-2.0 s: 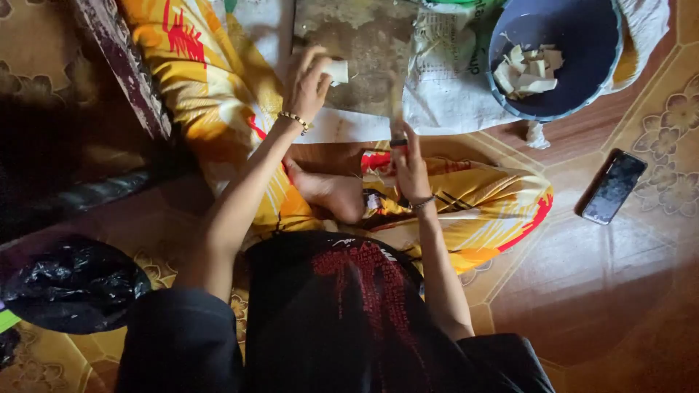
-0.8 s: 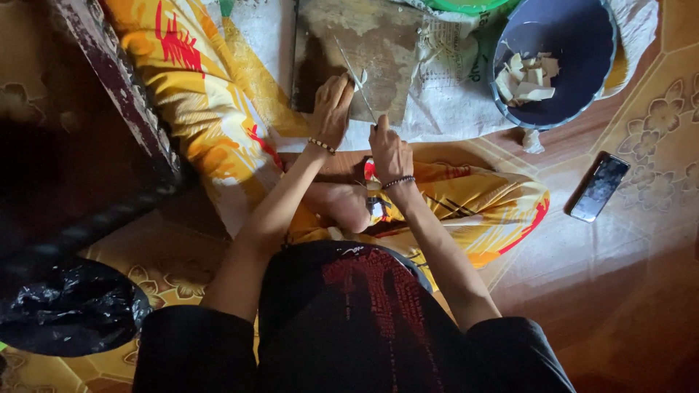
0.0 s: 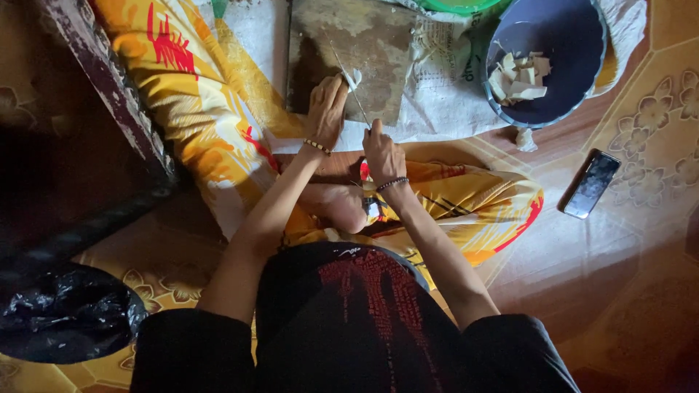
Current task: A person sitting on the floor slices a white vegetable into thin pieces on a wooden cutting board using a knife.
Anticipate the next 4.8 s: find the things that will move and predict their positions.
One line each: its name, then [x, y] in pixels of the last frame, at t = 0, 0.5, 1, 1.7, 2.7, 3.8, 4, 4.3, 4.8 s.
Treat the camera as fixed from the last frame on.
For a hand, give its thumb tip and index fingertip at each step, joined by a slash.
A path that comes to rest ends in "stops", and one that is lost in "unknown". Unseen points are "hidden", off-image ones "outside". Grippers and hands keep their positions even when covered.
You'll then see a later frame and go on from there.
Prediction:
knife with red and black handle: [357, 102] [348, 78] [347, 80] [348, 85] [350, 98] [384, 77] [400, 65] [390, 62] [374, 72]
white vegetable chunk: [344, 80] hidden hidden hidden [338, 79] [338, 93] [339, 101] [346, 113] [344, 82]
left hand: [343, 97]/[349, 81] [339, 98]/[348, 81] [339, 99]/[348, 82] [342, 99]/[344, 82] [339, 96]/[343, 84] [330, 85]/[334, 82] [334, 86]/[349, 80] [353, 99]/[363, 94] [340, 70]/[350, 71]
right hand: [366, 131]/[374, 131] [362, 114]/[372, 105] [361, 118]/[370, 110] [362, 125]/[372, 112] [361, 129]/[369, 125] [370, 110]/[380, 102] [371, 104]/[392, 89] [368, 102]/[389, 80] [355, 115]/[381, 87]

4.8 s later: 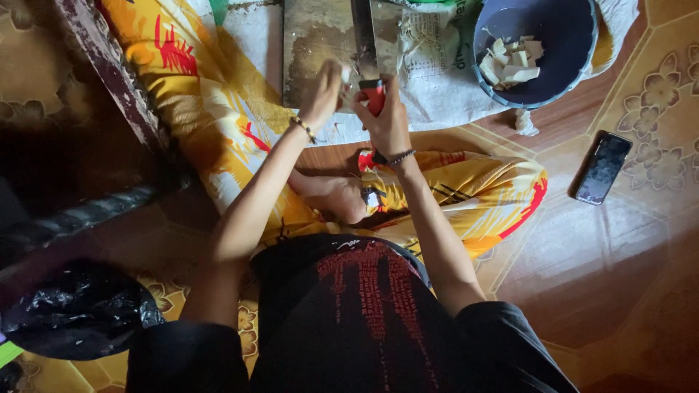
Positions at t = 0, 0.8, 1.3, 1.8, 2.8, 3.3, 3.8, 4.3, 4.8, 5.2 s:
knife with red and black handle: [368, 61] [399, 92] [380, 86] [373, 99] [363, 96] [362, 78] [354, 73] [358, 92] [349, 61] [362, 87]
white vegetable chunk: [343, 75] [288, 39] [329, 58] [348, 72] stops
left hand: [338, 63]/[349, 65] [298, 44]/[284, 26] [335, 60]/[331, 46] [347, 83]/[349, 72] [348, 90]/[352, 73] stops
right hand: [352, 105]/[375, 76] [397, 120]/[402, 118] [398, 117]/[405, 118] [382, 127]/[389, 125] [374, 126]/[382, 124] [376, 113]/[383, 111] [366, 111]/[373, 104] [370, 125]/[378, 116] [366, 97]/[373, 79] [373, 114]/[383, 94]

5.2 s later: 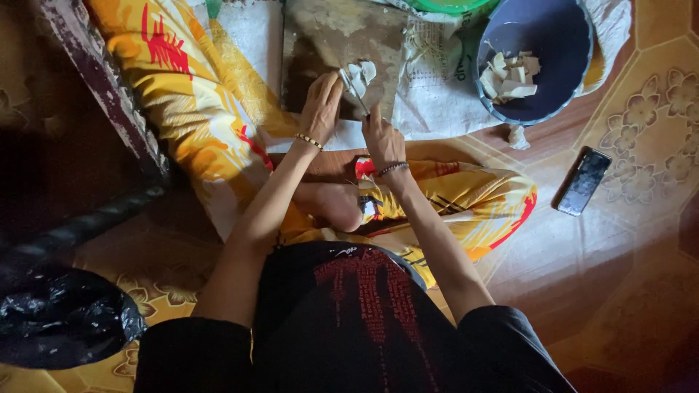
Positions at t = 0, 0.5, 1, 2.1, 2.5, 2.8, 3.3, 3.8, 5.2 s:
knife with red and black handle: [356, 93] [346, 79] [364, 80] [344, 82] [353, 101] [350, 98] [351, 101] [345, 77] [355, 109]
right hand: [366, 121]/[377, 101] [356, 120]/[364, 112] [375, 117]/[385, 116] [357, 121]/[364, 116] [363, 135]/[372, 129] [358, 133]/[366, 123] [362, 135]/[371, 126] [356, 120]/[365, 105] [366, 145]/[373, 139]

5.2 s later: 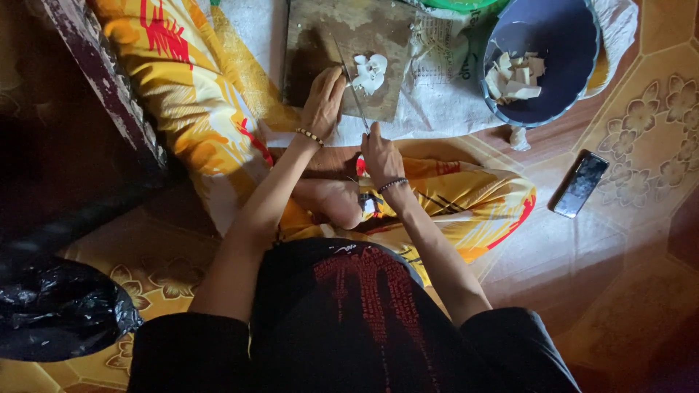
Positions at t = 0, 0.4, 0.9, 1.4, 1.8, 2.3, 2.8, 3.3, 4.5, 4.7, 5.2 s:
knife with red and black handle: [356, 100] [354, 79] [355, 100] [356, 104] [352, 99] [347, 76] [354, 99] [344, 74] [351, 96] [347, 87] [354, 100]
right hand: [366, 138]/[373, 132] [364, 114]/[375, 102] [364, 134]/[373, 129] [366, 139]/[374, 134] [360, 135]/[372, 123] [358, 117]/[363, 112] [364, 133]/[368, 128] [357, 116]/[362, 108] [363, 135]/[368, 129] [362, 127]/[363, 122] [367, 139]/[371, 133]

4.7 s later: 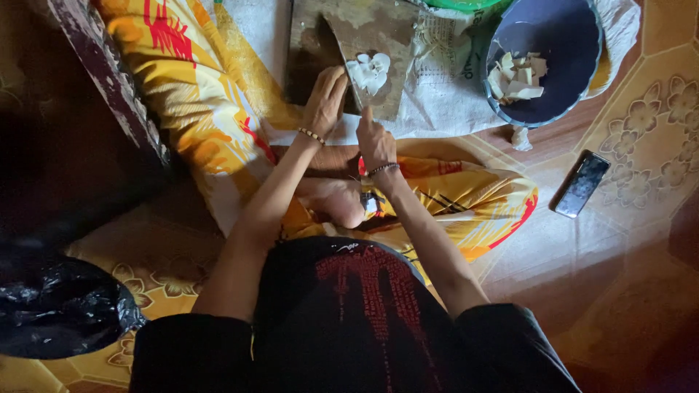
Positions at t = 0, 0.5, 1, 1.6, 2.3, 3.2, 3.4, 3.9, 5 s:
knife with red and black handle: [351, 82] [358, 95] [351, 90] [347, 68] [354, 92] [356, 92] [356, 92] [348, 71] [349, 72]
right hand: [365, 123]/[367, 118] [370, 135]/[374, 129] [366, 132]/[367, 124] [364, 112]/[370, 91] [363, 131]/[366, 123] [369, 130]/[374, 123] [367, 132]/[372, 123] [360, 114]/[362, 103] [361, 119]/[366, 106]

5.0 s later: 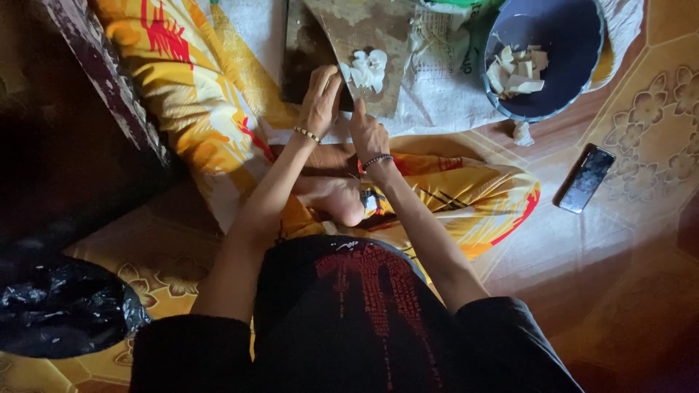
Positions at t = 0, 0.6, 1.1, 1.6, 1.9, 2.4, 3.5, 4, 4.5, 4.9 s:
knife with red and black handle: [343, 73] [350, 93] [353, 90] [352, 99] [347, 96] [342, 71] [353, 98] [348, 86] [352, 100] [350, 87]
right hand: [357, 121]/[361, 108] [363, 129]/[366, 122] [366, 130]/[370, 124] [366, 142]/[370, 135] [360, 138]/[362, 130] [360, 116]/[366, 103] [367, 139]/[371, 133] [361, 128]/[365, 119] [362, 141]/[366, 129] [364, 127]/[367, 115]

